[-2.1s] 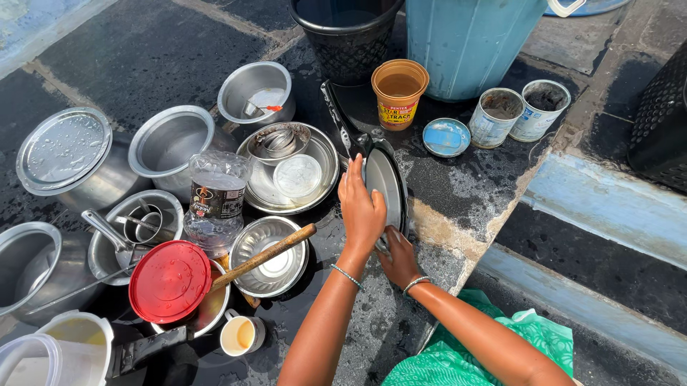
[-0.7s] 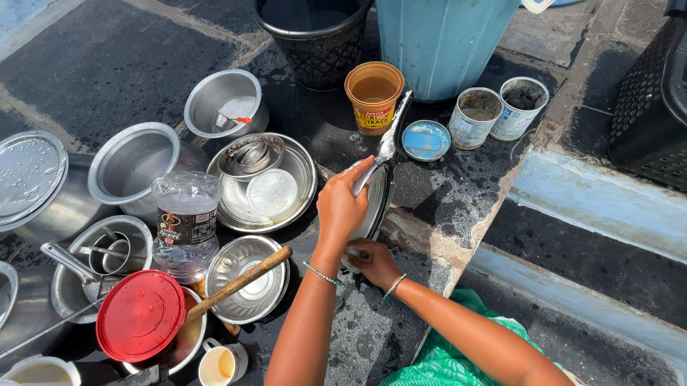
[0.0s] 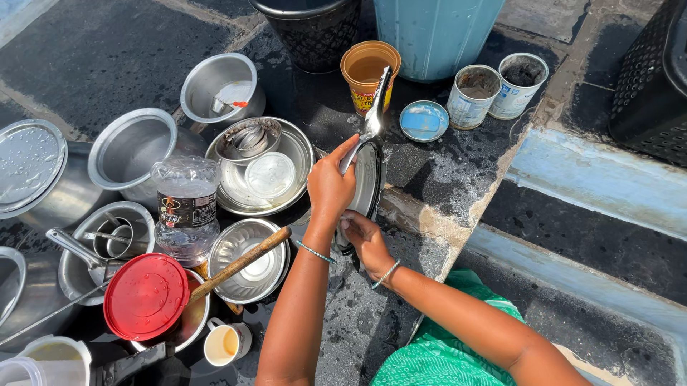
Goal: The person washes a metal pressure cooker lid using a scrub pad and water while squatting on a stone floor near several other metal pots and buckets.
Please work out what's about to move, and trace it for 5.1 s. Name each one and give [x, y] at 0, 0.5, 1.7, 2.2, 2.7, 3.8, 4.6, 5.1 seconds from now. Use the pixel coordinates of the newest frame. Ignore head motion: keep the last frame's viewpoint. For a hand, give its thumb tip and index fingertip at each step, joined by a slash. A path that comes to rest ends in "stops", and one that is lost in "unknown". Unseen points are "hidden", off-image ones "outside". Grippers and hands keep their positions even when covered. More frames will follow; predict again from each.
metal pressure cooker lid with black handle: [360, 191] [358, 191] [359, 197] [363, 196] [363, 199] [371, 200] [371, 204] [369, 205]
white soapy scrub cloth: [346, 227] [349, 231] [350, 232] [366, 224] [376, 175] [378, 205] [381, 192] [381, 172]
left hand: [354, 159]/[357, 134] [351, 166]/[354, 139] [346, 163]/[349, 134] [354, 152]/[355, 136] [361, 160]/[366, 142] [376, 158]/[382, 137] [373, 161]/[379, 139] [369, 163]/[374, 141]
right hand: [353, 247]/[342, 240] [347, 246]/[343, 228] [346, 232]/[348, 205] [369, 224]/[367, 215] [376, 186]/[375, 174] [377, 208]/[376, 200] [367, 191]/[367, 187] [371, 183]/[368, 174]

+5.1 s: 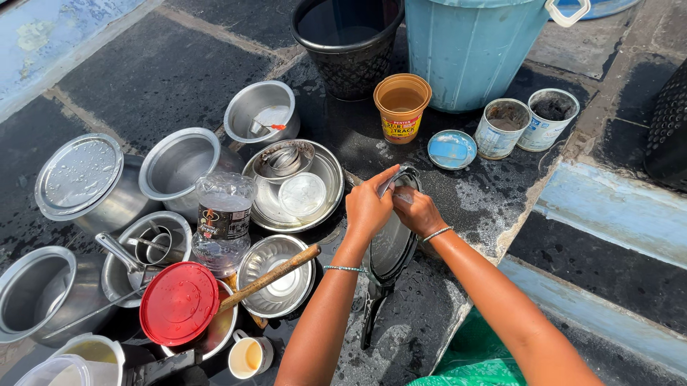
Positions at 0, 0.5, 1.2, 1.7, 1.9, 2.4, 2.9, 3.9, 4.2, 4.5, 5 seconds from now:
metal pressure cooker lid with black handle: [391, 226] [388, 225] [398, 221] [393, 226] [393, 226] [393, 224] [398, 225] [401, 216] [398, 219] [392, 216] [392, 192]
white soapy scrub cloth: [403, 195] [396, 194] [391, 244] [401, 217] [392, 237] [406, 202] [425, 187] [379, 251] [418, 204] [375, 257] [396, 235]
left hand: [392, 186]/[398, 166] [388, 183]/[394, 163] [396, 185]/[403, 164] [398, 186]/[404, 166] [393, 185]/[398, 165] [400, 186]/[406, 164] [410, 183]/[420, 163] [406, 176]/[415, 161] [407, 176]/[418, 163] [392, 170]/[398, 157] [370, 183]/[375, 166]
right hand: [392, 206]/[390, 197] [395, 200]/[393, 186] [392, 251]/[386, 235] [391, 221]/[386, 215] [395, 242]/[387, 228] [390, 198]/[400, 190] [430, 210]/[415, 203] [378, 265]/[373, 246] [425, 242]/[406, 222] [375, 291]/[374, 253] [394, 236]/[395, 215]

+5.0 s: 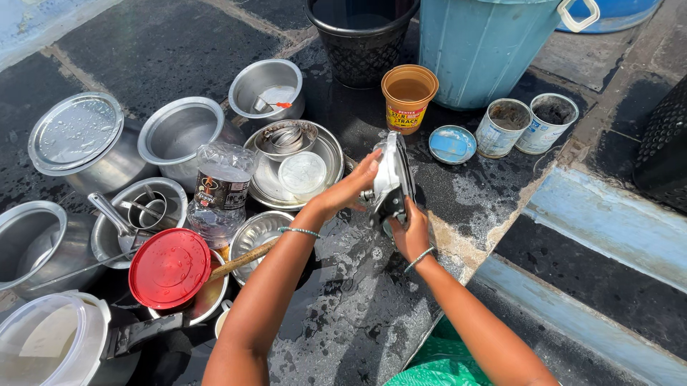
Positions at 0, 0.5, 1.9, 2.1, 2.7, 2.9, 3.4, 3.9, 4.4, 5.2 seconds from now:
metal pressure cooker lid with black handle: [392, 180] [385, 206] [391, 209] [389, 208] [391, 210] [400, 211] [403, 217] [402, 214] [412, 219] [406, 227]
white soapy scrub cloth: [391, 224] [374, 244] [383, 225] [403, 197] [383, 245] [420, 197] [464, 106] [450, 103] [428, 139] [466, 167]
left hand: [372, 167]/[377, 153] [395, 187]/[377, 162] [402, 178]/[390, 162] [402, 178]/[388, 162] [403, 179]/[387, 159] [420, 176]/[405, 164] [424, 194]/[415, 161] [420, 187]/[411, 157] [431, 190]/[409, 161] [344, 125]/[355, 140]
right hand: [389, 224]/[391, 204] [362, 244]/[374, 221] [373, 228]/[375, 211] [393, 202]/[396, 189] [379, 244]/[375, 227] [413, 194]/[410, 191] [481, 97]/[478, 91] [447, 102]/[450, 85] [413, 140]/[438, 128] [479, 122]/[458, 140]

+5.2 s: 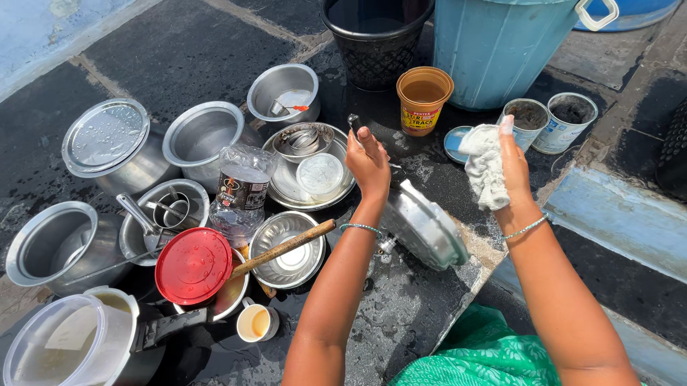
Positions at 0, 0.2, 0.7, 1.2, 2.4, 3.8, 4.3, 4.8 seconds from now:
metal pressure cooker lid with black handle: [424, 224] [434, 215] [433, 206] [437, 205] [424, 208] [415, 209] [411, 209] [407, 205]
white soapy scrub cloth: [485, 165] [484, 165] [430, 138] [461, 155] [434, 167] [425, 173] [414, 178] [442, 204]
left hand: [363, 123]/[374, 138] [399, 123]/[405, 133] [399, 115]/[438, 109] [442, 160]/[415, 149] [431, 192]/[410, 181] [406, 185]/[407, 186] [402, 186]/[401, 190] [388, 179]/[386, 178]
right hand: [499, 120]/[478, 138] [524, 116]/[491, 132] [429, 139]/[428, 128] [455, 159]/[457, 152] [437, 167]/[427, 164] [415, 189]/[424, 163] [415, 193]/[420, 166] [448, 200]/[435, 191]

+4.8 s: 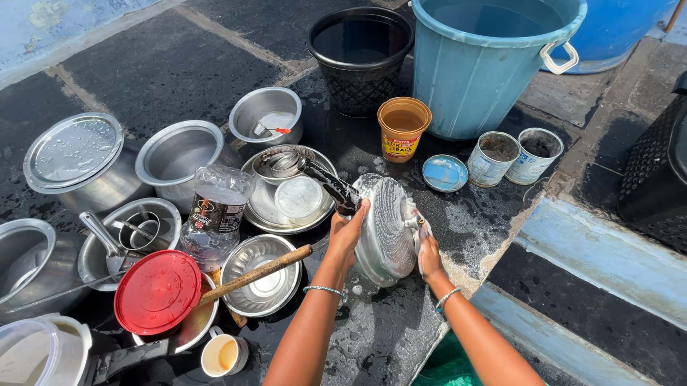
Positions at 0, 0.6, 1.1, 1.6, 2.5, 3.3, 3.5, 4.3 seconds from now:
metal pressure cooker lid with black handle: [385, 228] [388, 226] [385, 228] [396, 248] [392, 184] [358, 136] [353, 127] [361, 132]
white soapy scrub cloth: [420, 228] [391, 256] [412, 263] [431, 198] [440, 180] [412, 140] [398, 146] [395, 125]
left hand: [367, 203]/[365, 202] [373, 203]/[374, 206] [355, 205]/[367, 212] [349, 244]/[369, 243] [338, 174]/[337, 171] [348, 128]/[333, 131] [353, 118]/[335, 119] [372, 111]/[339, 107]
right hand: [425, 224]/[412, 215] [389, 277]/[384, 253] [410, 281]/[393, 268] [440, 203]/[432, 195] [436, 171]/[429, 175] [404, 128]/[395, 130] [397, 126]/[391, 128] [393, 102]/[394, 109]

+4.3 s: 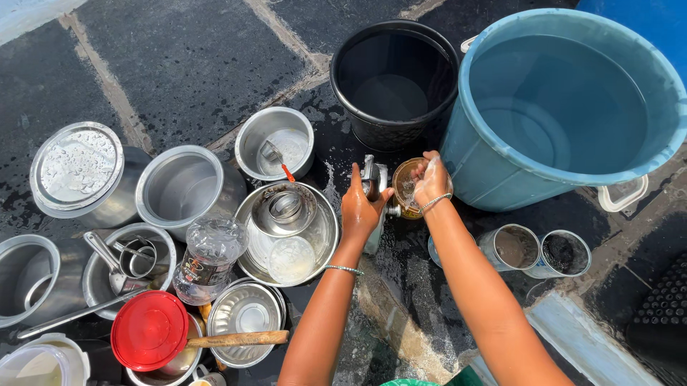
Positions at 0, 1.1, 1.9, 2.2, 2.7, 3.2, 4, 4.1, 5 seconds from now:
metal pressure cooker lid with black handle: [375, 209] [355, 234] [346, 220] [345, 217] [368, 217] [352, 203] [289, 198] [281, 213] [339, 192]
white soapy scrub cloth: [421, 178] [457, 256] [457, 256] [457, 256] [457, 256] [457, 256] [457, 256] [457, 256] hidden
left hand: [392, 191]/[357, 169] [328, 239]/[324, 234] [300, 227]/[298, 216] [297, 221]/[300, 212] [312, 225]/[319, 215] [319, 217]/[309, 206] [257, 213]/[271, 197] [261, 205]/[280, 195] [315, 191]/[317, 175]
right hand: [426, 149]/[424, 159] [347, 175]/[354, 176] [438, 174]/[431, 171] [417, 160]/[406, 159] [339, 191]/[331, 183] [373, 231]/[385, 219] [309, 243]/[306, 249] [311, 243]/[307, 247] [340, 161]/[336, 173]

